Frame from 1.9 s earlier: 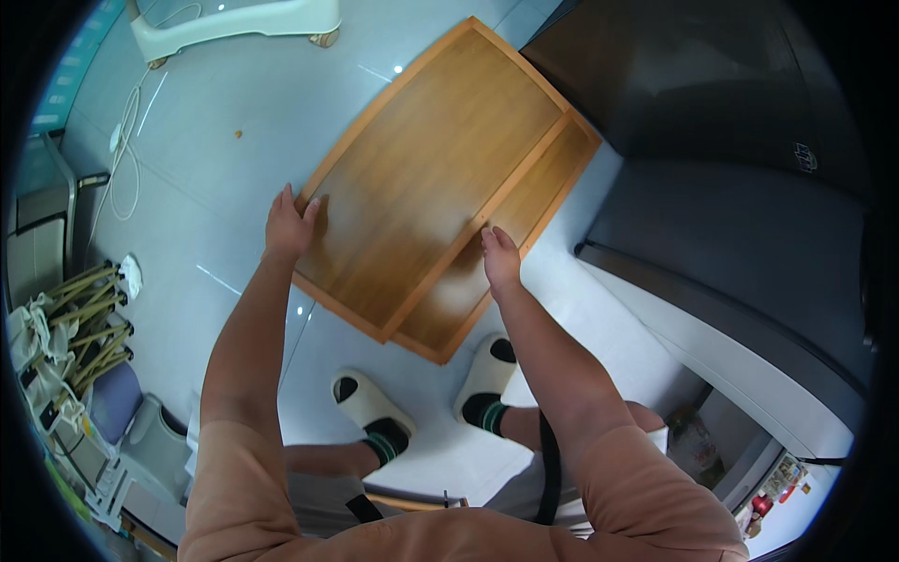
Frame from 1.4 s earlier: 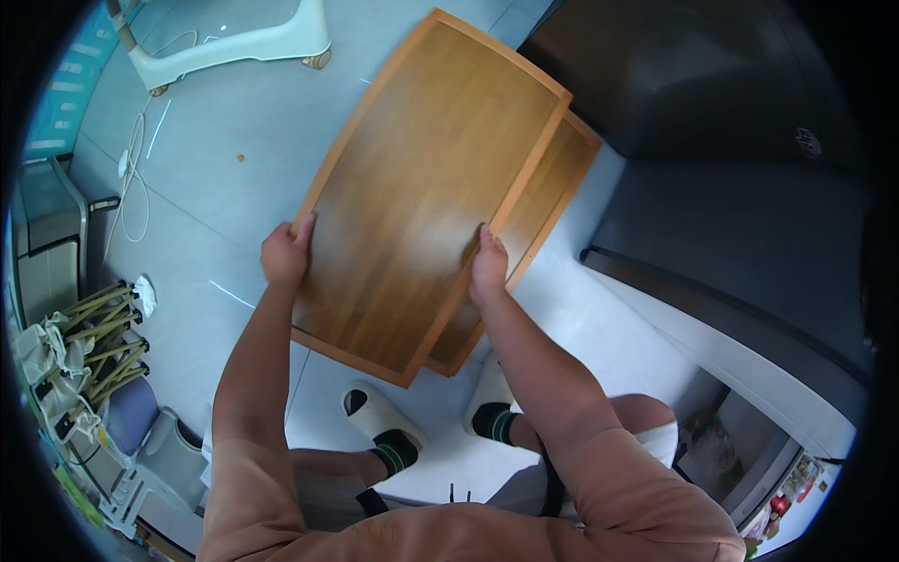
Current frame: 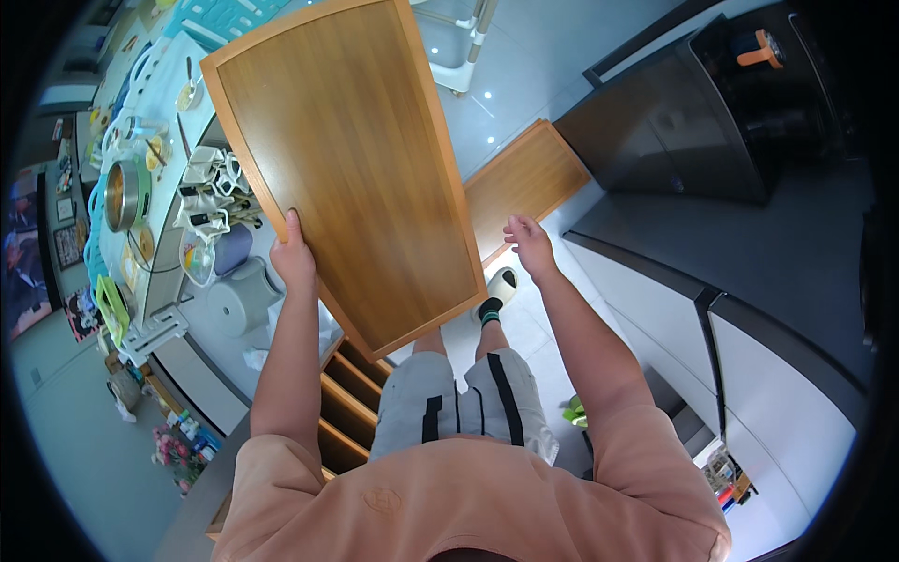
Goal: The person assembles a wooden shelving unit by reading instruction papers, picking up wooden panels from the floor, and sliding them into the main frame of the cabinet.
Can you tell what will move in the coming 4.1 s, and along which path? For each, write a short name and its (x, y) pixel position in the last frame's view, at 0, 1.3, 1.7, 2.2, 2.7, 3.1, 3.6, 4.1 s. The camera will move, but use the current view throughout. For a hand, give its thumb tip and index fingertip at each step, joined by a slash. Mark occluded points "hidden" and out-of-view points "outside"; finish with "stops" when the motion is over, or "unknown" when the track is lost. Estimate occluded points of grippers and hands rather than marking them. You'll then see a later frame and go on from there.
framed wooden door panel: (354, 176) (268, 449) (342, 510) (362, 504) (379, 521) (393, 561) (416, 514) (415, 541)
left hand: (292, 214)/(300, 219) (308, 487)/(278, 486) (316, 560)/(306, 535) (363, 536)/(351, 523) (361, 545)/(358, 538) outside outside outside
right hand: (511, 218)/(510, 220) (306, 375)/(321, 352) (351, 468)/(350, 472) (387, 467)/(361, 447) (370, 559)/(355, 542) (396, 546)/(376, 536) (399, 373)/(356, 351) (428, 490)/(393, 486)

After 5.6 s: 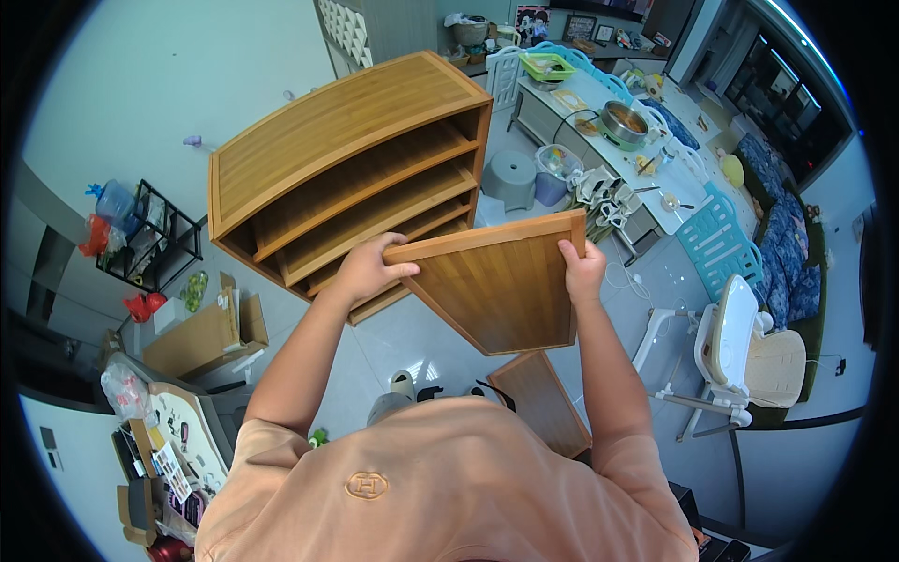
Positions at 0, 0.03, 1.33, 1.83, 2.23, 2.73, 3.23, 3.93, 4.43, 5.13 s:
framed wooden door panel: (499, 288) (500, 287) (474, 266) (462, 284) (435, 272) (433, 239) (473, 244) (478, 245) (479, 245) (467, 240)
left hand: (418, 269)/(405, 242) (417, 267)/(407, 245) (435, 249)/(418, 221) (426, 237)/(424, 229) (352, 213)/(356, 211) (295, 223)/(304, 219) (340, 262)/(339, 254) (340, 259)/(342, 260) (361, 272)/(352, 264) (380, 240)/(390, 231)
right hand: (560, 241)/(563, 245) (560, 240)/(563, 243) (521, 273)/(517, 261) (534, 269)/(532, 250) (550, 244)/(568, 220) (515, 249)/(519, 251) (547, 242)/(564, 240) (565, 239)/(578, 239) (564, 238)/(578, 237) (549, 248)/(549, 247)

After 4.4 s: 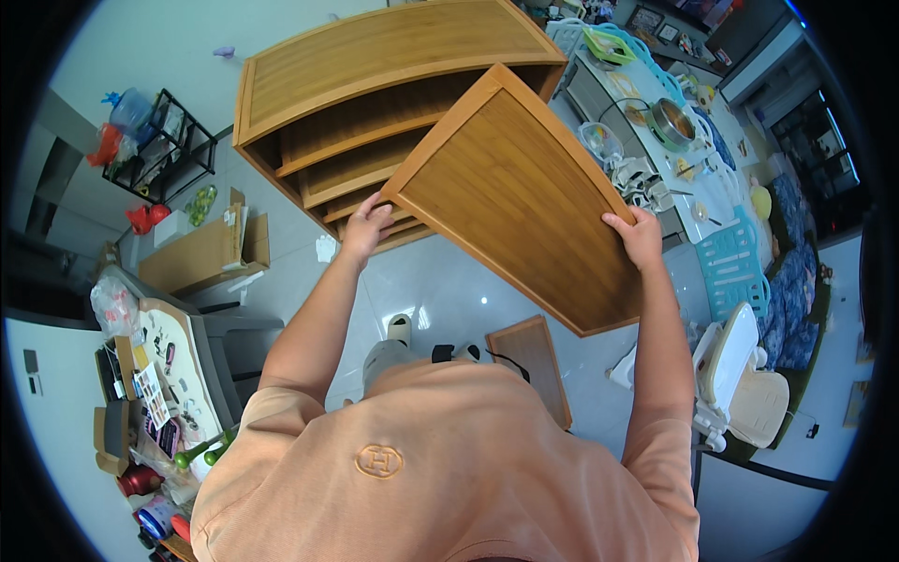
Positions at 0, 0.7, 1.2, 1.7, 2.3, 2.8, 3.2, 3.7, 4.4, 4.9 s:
framed wooden door panel: (521, 204) (510, 196) (538, 182) (567, 149) (513, 138) (511, 121) (549, 129) (561, 230) (497, 289) (498, 279)
left hand: (390, 206)/(380, 197) (424, 176)/(434, 169) (456, 177)/(463, 173) (460, 216)/(455, 203) (410, 186)/(403, 186) (416, 170)/(416, 178) (467, 169)/(462, 176) (503, 219)/(486, 225) (456, 270)/(442, 275) (467, 256)/(454, 259)
right hand: (607, 218)/(619, 221) (587, 224)/(586, 222) (610, 218)/(607, 214) (624, 214)/(612, 208) (587, 193)/(571, 194) (578, 209)/(565, 203) (597, 230)/(580, 227) (590, 293)/(574, 291) (488, 352)/(487, 359) (487, 325)/(486, 333)

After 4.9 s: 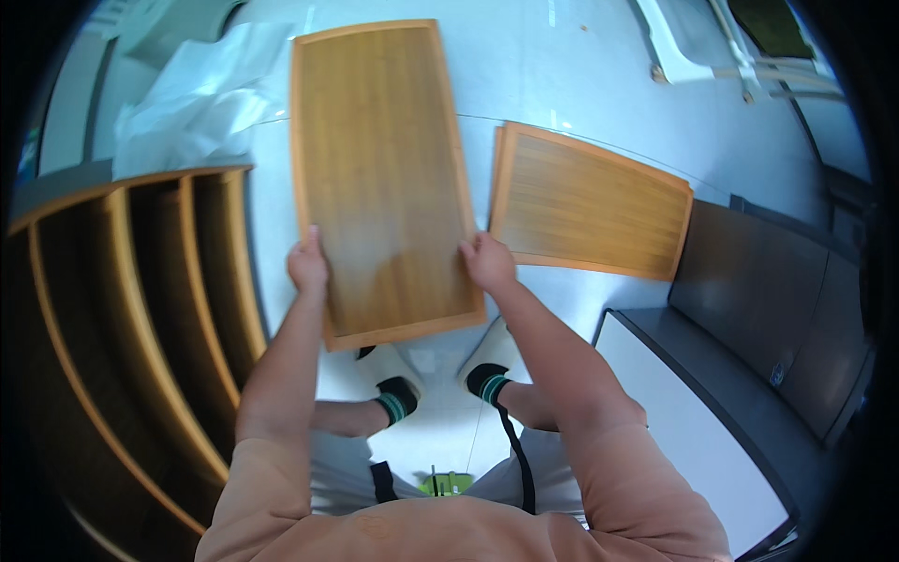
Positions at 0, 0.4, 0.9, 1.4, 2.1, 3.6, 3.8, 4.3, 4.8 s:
framed wooden door panel: (384, 180) (418, 142) (445, 133) (419, 352) stops
framed wooden door panel: (590, 204) (590, 204) (590, 204) (604, 216) (610, 229) (452, 68) (461, 94) (425, 161) (419, 135)
left hand: (315, 226)/(316, 247) (325, 179)/(327, 194) (344, 176)/(325, 191) (517, 158)/(530, 125) (515, 188)/(531, 138) (409, 142)/(414, 116) (371, 132)/(381, 108) (298, 150)/(317, 155) (296, 134)/(323, 134)
right hand: (466, 245)/(479, 247) (455, 209)/(469, 214) (467, 210)/(476, 215) (558, 265)/(565, 279) (559, 258)/(549, 260) (582, 178)/(614, 153) (603, 157)/(604, 153) (554, 128)/(519, 126) (628, 154)/(570, 111)

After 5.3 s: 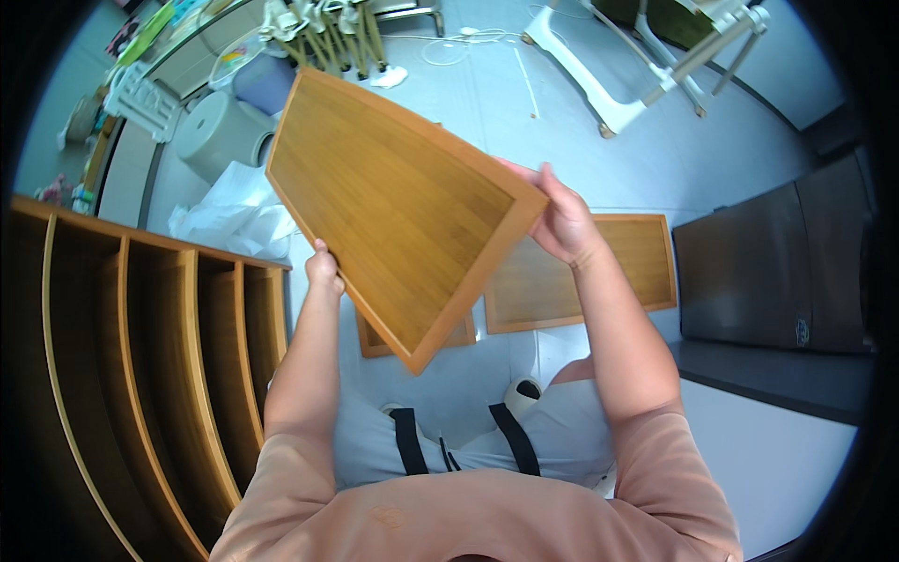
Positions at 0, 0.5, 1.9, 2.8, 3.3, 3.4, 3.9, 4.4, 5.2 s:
framed wooden door panel: (386, 204) (422, 189) (164, 256) (127, 523) (138, 545) (142, 548) (133, 547) (122, 530) (71, 331)
left hand: (320, 238)/(337, 242) (357, 226)/(373, 233) (97, 285)/(96, 281) unknown
right hand: (537, 172)/(496, 168) (540, 162)/(537, 153) (191, 69)/outside unknown

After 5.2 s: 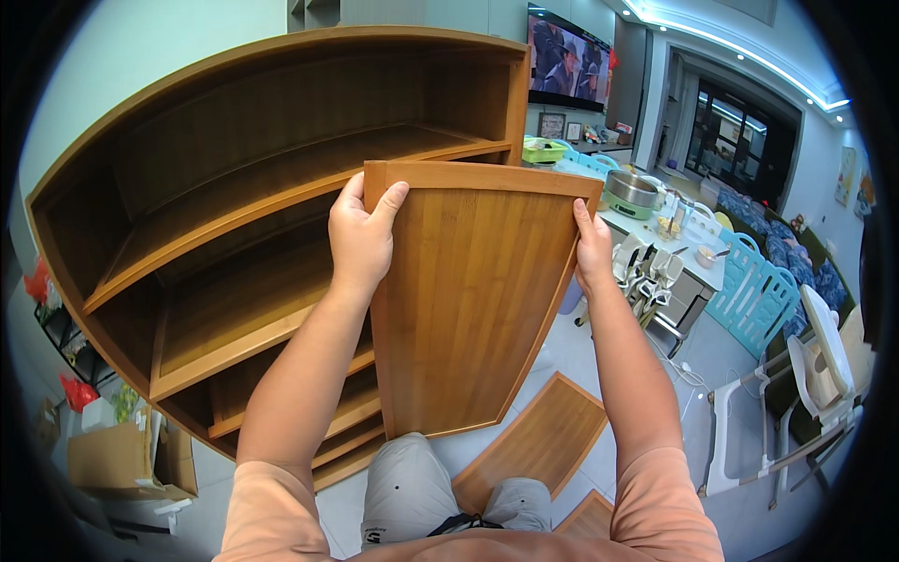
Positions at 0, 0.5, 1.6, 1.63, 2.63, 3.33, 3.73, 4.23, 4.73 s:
framed wooden door panel: (468, 298) (496, 308) (576, 329) (589, 327) (625, 292) (591, 296) (636, 304) (676, 391) (638, 305)
left hand: (402, 183)/(396, 173) (383, 248)/(375, 231) (489, 340)/(496, 340) (497, 352)/(501, 349) (538, 303)/(537, 300) (517, 297)/(516, 298) (578, 371)/(571, 355) (618, 435)/(642, 411) (561, 349)/(558, 344)
right hand: (581, 203)/(565, 202) (628, 225)/(593, 226) (718, 259)/(692, 274) (725, 261)/(699, 275) (668, 353)/(660, 343) (663, 341)/(648, 335) (655, 343)/(638, 339) (674, 365)/(653, 349) (664, 346)/(645, 346)

